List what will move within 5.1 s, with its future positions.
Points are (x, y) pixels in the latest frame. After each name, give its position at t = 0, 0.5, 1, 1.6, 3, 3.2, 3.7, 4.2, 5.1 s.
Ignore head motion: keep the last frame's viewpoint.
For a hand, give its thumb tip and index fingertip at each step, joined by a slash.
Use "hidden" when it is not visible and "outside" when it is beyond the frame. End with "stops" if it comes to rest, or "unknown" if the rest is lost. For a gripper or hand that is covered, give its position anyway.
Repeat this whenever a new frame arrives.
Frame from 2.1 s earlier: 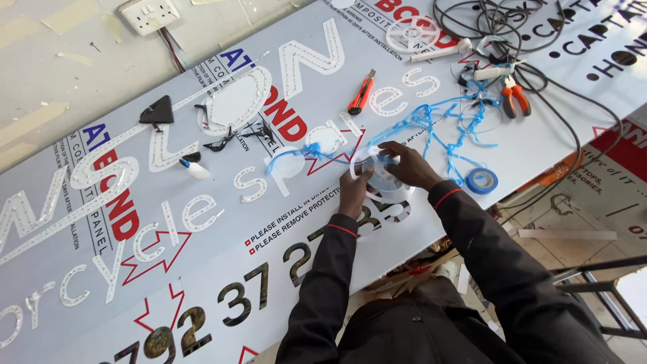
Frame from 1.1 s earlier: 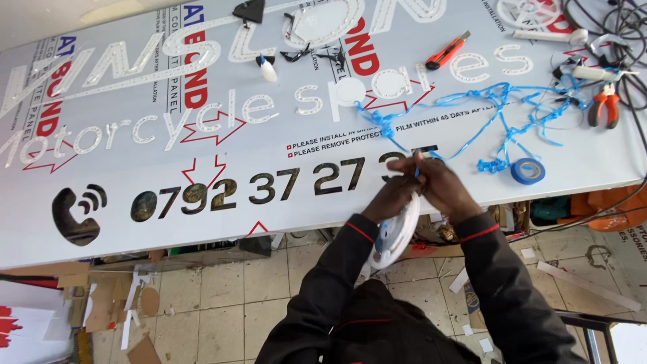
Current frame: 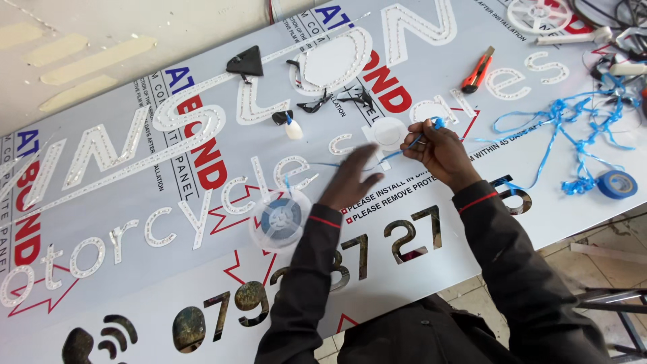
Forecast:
white LED strip with blue backing: (389, 156) (368, 156) (367, 142) (378, 155) (423, 172) (443, 158) (455, 153) (460, 151) (410, 157)
left hand: (386, 179)/(381, 149) (358, 154)/(368, 158) (374, 147)/(374, 140) (389, 164)/(385, 149) (343, 196)/(336, 194) (374, 175)/(369, 170) (423, 141)/(384, 126) (425, 138)/(430, 143) (387, 158)/(388, 152)
right hand: (427, 121)/(408, 128) (452, 141)/(439, 156) (481, 124)/(476, 118) (386, 167)/(381, 164) (621, 60)/(617, 69) (501, 110)/(506, 106) (485, 134)/(476, 123) (481, 143)/(472, 140) (421, 165)/(415, 152)

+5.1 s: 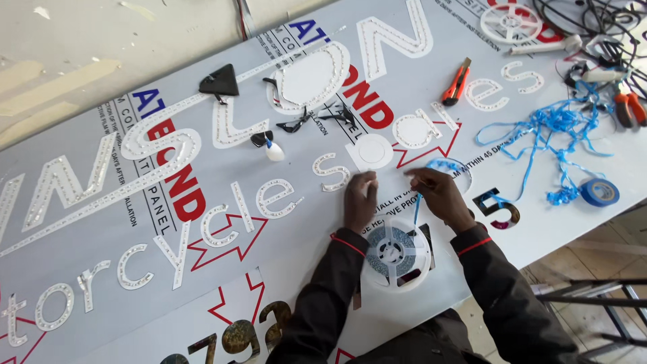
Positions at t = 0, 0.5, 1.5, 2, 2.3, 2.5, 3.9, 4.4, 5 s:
white LED strip with blue backing: (400, 178) (375, 181) (369, 184) (364, 162) (369, 164) (370, 165) (375, 162) (387, 160) (387, 159)
left hand: (377, 180)/(378, 173) (374, 184)/(376, 187) (364, 178)/(364, 181) (357, 159)/(356, 159) (365, 177)/(365, 167) (369, 178)/(368, 165) (382, 180)/(373, 161) (389, 180)/(377, 163) (395, 181)/(381, 164)
right hand: (413, 186)/(406, 172) (379, 195)/(373, 177) (376, 190)/(373, 193) (375, 166)/(375, 170) (374, 167)/(376, 171) (374, 167)/(376, 172) (378, 166)/(379, 166) (391, 161)/(393, 161) (388, 156)/(390, 157)

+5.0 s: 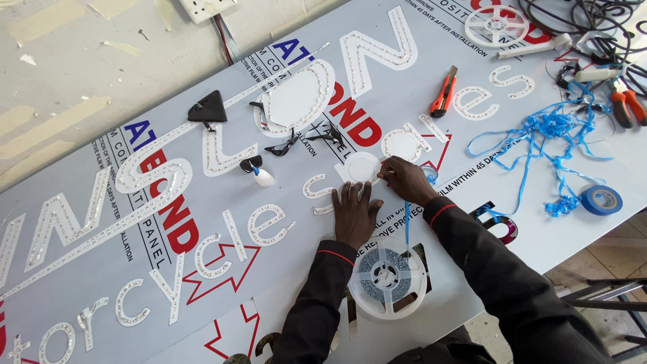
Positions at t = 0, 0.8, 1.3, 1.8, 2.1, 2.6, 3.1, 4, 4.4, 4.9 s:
white LED strip with blue backing: (377, 179) (377, 175) (377, 177) (377, 176) (375, 174) (381, 169) (380, 163) (390, 154) (380, 142) (379, 148)
left hand: (386, 202)/(371, 184) (373, 177)/(375, 180) (377, 177)/(374, 179) (380, 179)/(375, 177) (377, 178)/(373, 173) (381, 178)/(379, 174) (383, 168)/(372, 157) (400, 156)/(392, 156) (397, 147)/(391, 152) (396, 142)/(391, 151)
right hand: (378, 176)/(380, 176) (379, 175)/(381, 173) (379, 176)/(380, 174) (380, 177)/(380, 175) (379, 176)/(379, 175) (384, 162)/(380, 161) (379, 161)/(380, 160) (483, 70)/(466, 67) (378, 202)/(370, 181) (387, 188)/(380, 180)

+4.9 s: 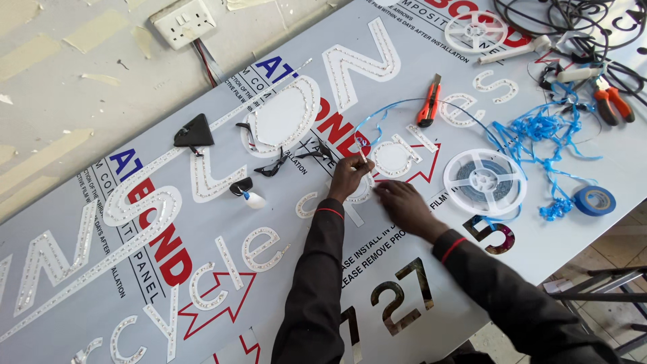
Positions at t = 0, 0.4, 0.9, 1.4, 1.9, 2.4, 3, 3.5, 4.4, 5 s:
white LED strip with blue backing: (366, 165) (365, 164) (366, 170) (364, 168) (363, 167) (364, 164) (363, 170) (361, 169) (354, 164) (348, 159)
left hand: (382, 158)/(377, 167) (377, 158)/(376, 167) (377, 167)/(374, 165) (375, 166)/(374, 163) (376, 166)/(372, 166) (377, 164)/(372, 167) (368, 158)/(359, 161) (369, 158)/(359, 162) (362, 163)/(355, 165) (353, 147)/(351, 144)
right hand: (376, 204)/(370, 196) (366, 205)/(365, 191) (373, 203)/(368, 190) (371, 202)/(370, 189) (372, 202)/(369, 190) (366, 203)/(366, 190) (367, 206)/(362, 192) (368, 199)/(360, 179) (368, 194)/(360, 176) (371, 183)/(360, 175)

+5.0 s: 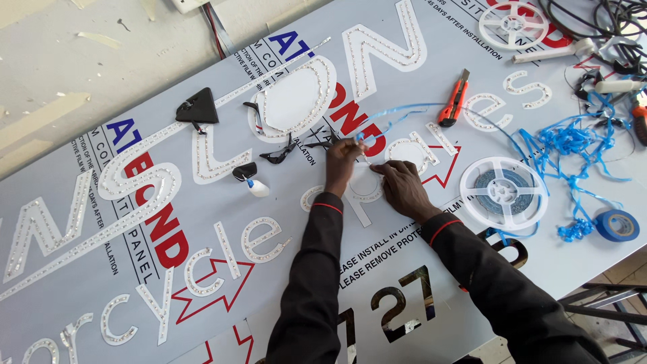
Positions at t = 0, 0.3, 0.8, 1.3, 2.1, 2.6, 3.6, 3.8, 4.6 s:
white LED strip with blue backing: (362, 154) (320, 137) (340, 150) (363, 161) (363, 162) (360, 164) (356, 166) (355, 165) (349, 168)
left hand: (369, 142)/(368, 138) (292, 116)/(287, 111) (266, 154)/(233, 121) (362, 160)/(362, 160) (363, 162)/(358, 162) (353, 168)/(363, 164) (352, 172)/(356, 169) (353, 174)/(357, 171) (350, 178)/(350, 176)
right hand: (384, 182)/(373, 171) (385, 181)/(374, 171) (387, 182)/(373, 168) (384, 184)/(371, 165) (385, 187)/(368, 169) (381, 185)/(366, 169) (381, 184)/(362, 165) (382, 184)/(362, 164) (380, 182)/(356, 171)

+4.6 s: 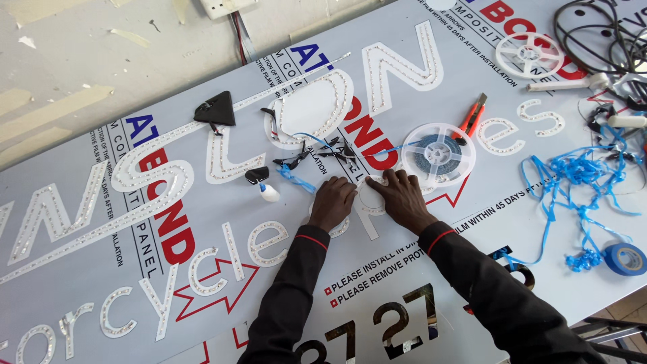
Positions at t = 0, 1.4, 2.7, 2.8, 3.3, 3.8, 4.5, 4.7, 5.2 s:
white LED strip with blue backing: (360, 181) (352, 190) (352, 186) (350, 184) (347, 186) (341, 188) (351, 196) stops
left hand: (360, 191)/(360, 189) (355, 199)/(356, 198) (355, 189)/(356, 188) (354, 189)/(354, 180) (343, 185)/(346, 184) (343, 184)/(345, 187) (347, 199)/(350, 201) (347, 200)/(348, 200) (357, 207)/(356, 204)
right hand: (390, 198)/(367, 185) (377, 200)/(359, 194) (355, 193)/(353, 190) (356, 192)/(352, 190) (354, 197)/(351, 189) (347, 190)/(351, 189) (351, 189)/(346, 188) (349, 191)/(345, 186) (349, 193)/(346, 191)

